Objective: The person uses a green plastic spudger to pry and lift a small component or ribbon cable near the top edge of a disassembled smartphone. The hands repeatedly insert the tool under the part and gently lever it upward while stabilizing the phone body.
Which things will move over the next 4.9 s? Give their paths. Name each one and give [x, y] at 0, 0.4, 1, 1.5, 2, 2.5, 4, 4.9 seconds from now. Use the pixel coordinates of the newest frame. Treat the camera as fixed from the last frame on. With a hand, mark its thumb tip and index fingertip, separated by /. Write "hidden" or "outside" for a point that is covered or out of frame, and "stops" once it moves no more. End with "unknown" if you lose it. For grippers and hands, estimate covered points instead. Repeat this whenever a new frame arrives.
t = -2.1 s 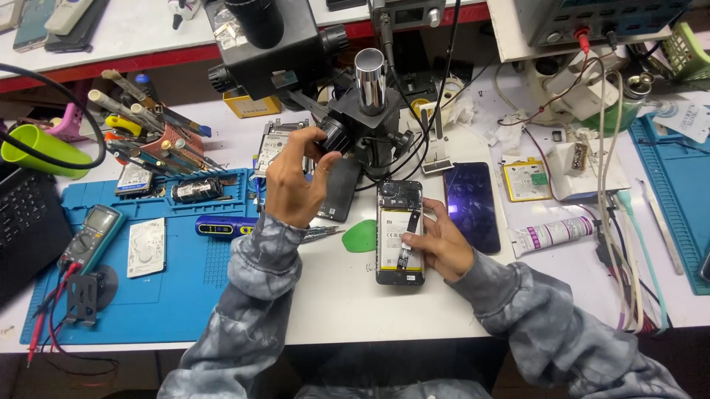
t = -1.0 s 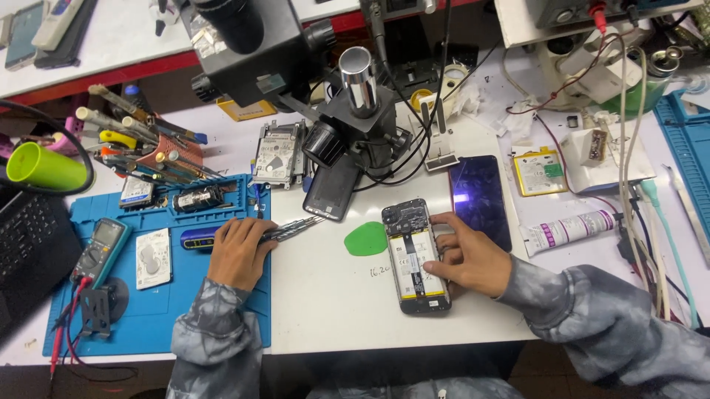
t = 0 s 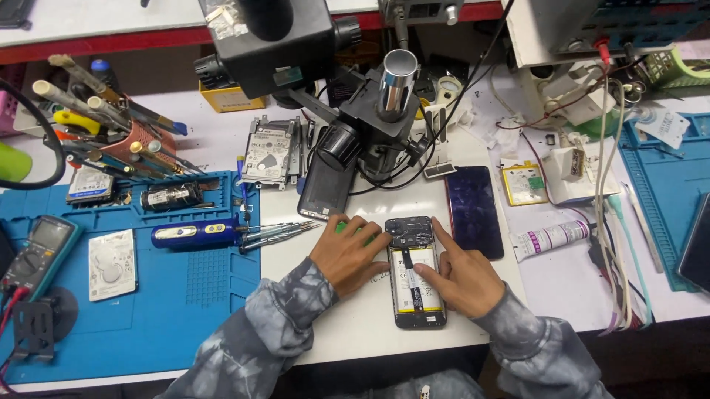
thin metal pry tool: [280, 232] [280, 232] [280, 232] [304, 227] [305, 223] [319, 240] hidden hidden
left hand: [390, 263]/[387, 241] [391, 265]/[390, 240] [287, 253]/[287, 240] [297, 243]/[294, 237] [294, 239]/[296, 229] [306, 242]/[313, 234] [420, 237]/[421, 240] [400, 233]/[404, 237]
right hand: [421, 266]/[435, 226] [415, 268]/[436, 224] [431, 251]/[422, 234] [429, 250]/[423, 248] [431, 245]/[423, 243] [434, 243]/[428, 236] [445, 312]/[422, 252] [434, 311]/[414, 253]

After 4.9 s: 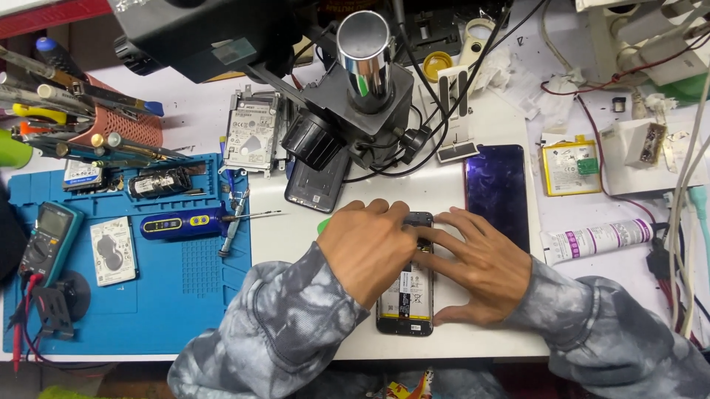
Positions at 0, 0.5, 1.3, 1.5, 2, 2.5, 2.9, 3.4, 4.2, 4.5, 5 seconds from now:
opened smartphone with exposed battery: [406, 275] [408, 276] [407, 279] [405, 276] [403, 280] [404, 282] [403, 281] [396, 275] [395, 273] [397, 277] [392, 280]
left hand: [391, 243]/[396, 247] [382, 257]/[390, 248] [389, 250]/[393, 247] [392, 251]/[385, 257] [398, 254]/[395, 256] [401, 251]/[396, 255] [398, 250]/[399, 239] [392, 238]/[382, 244] [386, 242]/[382, 240] [387, 240]/[396, 226] [399, 259]/[397, 221]
right hand: [430, 327]/[413, 258] [428, 325]/[408, 249] [426, 343]/[406, 253] [426, 343]/[409, 255] [423, 342]/[408, 254] [421, 347]/[404, 250] [418, 344]/[404, 252] [415, 339]/[396, 247] [414, 338]/[394, 245] [416, 343]/[393, 249] [412, 342]/[388, 250]

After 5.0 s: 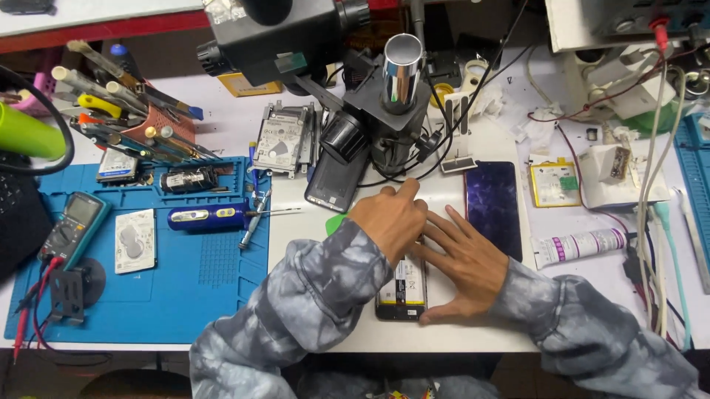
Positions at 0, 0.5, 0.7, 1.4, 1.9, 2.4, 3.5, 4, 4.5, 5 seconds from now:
left hand: [407, 251]/[406, 218] [398, 222]/[400, 217] [390, 219]/[399, 212] [389, 225]/[397, 219] [396, 230]/[391, 216] [380, 219]/[381, 221] [383, 219]/[379, 215] [382, 214]/[377, 217] [396, 217]/[396, 215] [381, 217]/[379, 220]
right hand: [418, 326]/[399, 239] [402, 276]/[402, 235] [403, 273]/[403, 237] [406, 263]/[416, 244] [409, 255]/[410, 241] [409, 253]/[408, 239] [412, 247]/[412, 235] [414, 244]/[414, 233] [410, 251]/[413, 241] [411, 248]/[414, 240]

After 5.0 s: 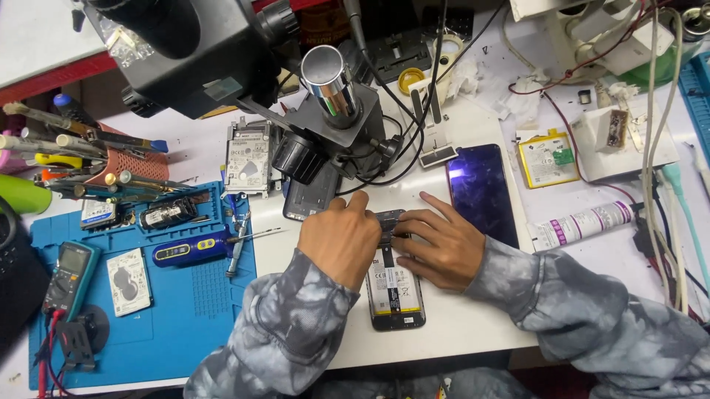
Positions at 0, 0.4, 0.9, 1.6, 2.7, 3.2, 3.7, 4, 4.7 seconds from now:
left hand: [359, 229]/[358, 232] [347, 232]/[347, 238] [364, 239]/[366, 242] [373, 240]/[376, 241] [372, 226]/[370, 232] [384, 229]/[383, 232] [386, 231]/[387, 229] [384, 231]/[385, 231] [401, 222]/[401, 225]
right hand: [395, 258]/[397, 249] [396, 255]/[394, 245] [397, 250]/[403, 248] [398, 253]/[399, 250] [397, 251]/[394, 220] [398, 249]/[394, 221] [400, 248]/[396, 228] [398, 247]/[397, 232] [402, 257]/[404, 250]

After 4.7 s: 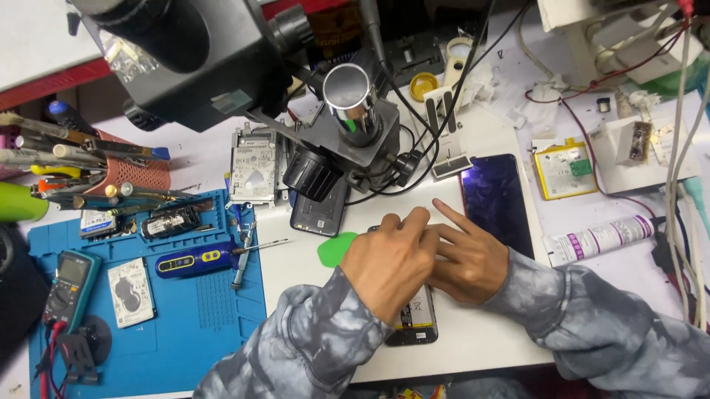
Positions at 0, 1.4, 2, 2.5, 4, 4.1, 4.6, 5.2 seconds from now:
left hand: [418, 240]/[418, 244] [391, 238]/[391, 243] [397, 244]/[402, 246] [394, 242]/[399, 244] [379, 248]/[382, 250] [382, 246]/[386, 247] [389, 248]/[392, 253] [406, 241]/[404, 242]
right hand: [416, 273]/[419, 266] [415, 270]/[412, 267] [419, 264]/[424, 263] [419, 265]/[418, 261] [410, 262]/[413, 254] [411, 259]/[412, 255] [415, 257]/[421, 252] [409, 274]/[415, 232]

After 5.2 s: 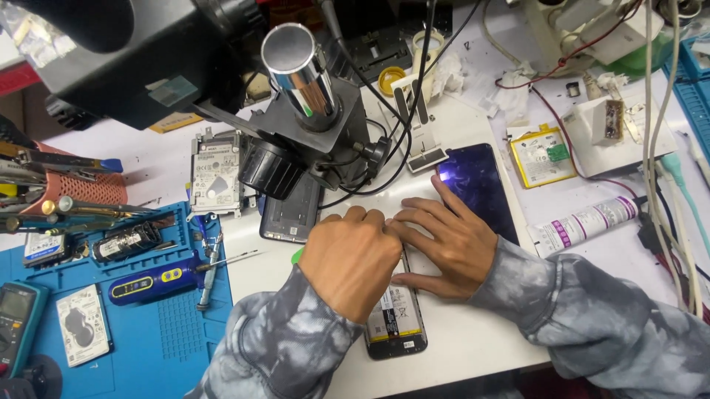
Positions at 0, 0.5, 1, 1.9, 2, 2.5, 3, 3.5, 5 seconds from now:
thin metal pry tool: hidden hidden hidden hidden hidden hidden hidden [377, 247] [360, 238]
left hand: [382, 239]/[381, 241] [354, 235]/[353, 244] [366, 240]/[365, 240] [356, 229]/[358, 225] [361, 235]/[361, 237] [352, 239]/[351, 243] [343, 241]/[342, 243] [325, 275]/[354, 246] [325, 231]/[339, 233]
right hand: [389, 276]/[391, 229] [390, 277]/[394, 227] [387, 278]/[388, 231] [389, 276]/[390, 250] [391, 273]/[391, 249] [391, 271]/[391, 250] [392, 267]/[389, 245] [397, 251]/[402, 247] [394, 252]/[397, 236]

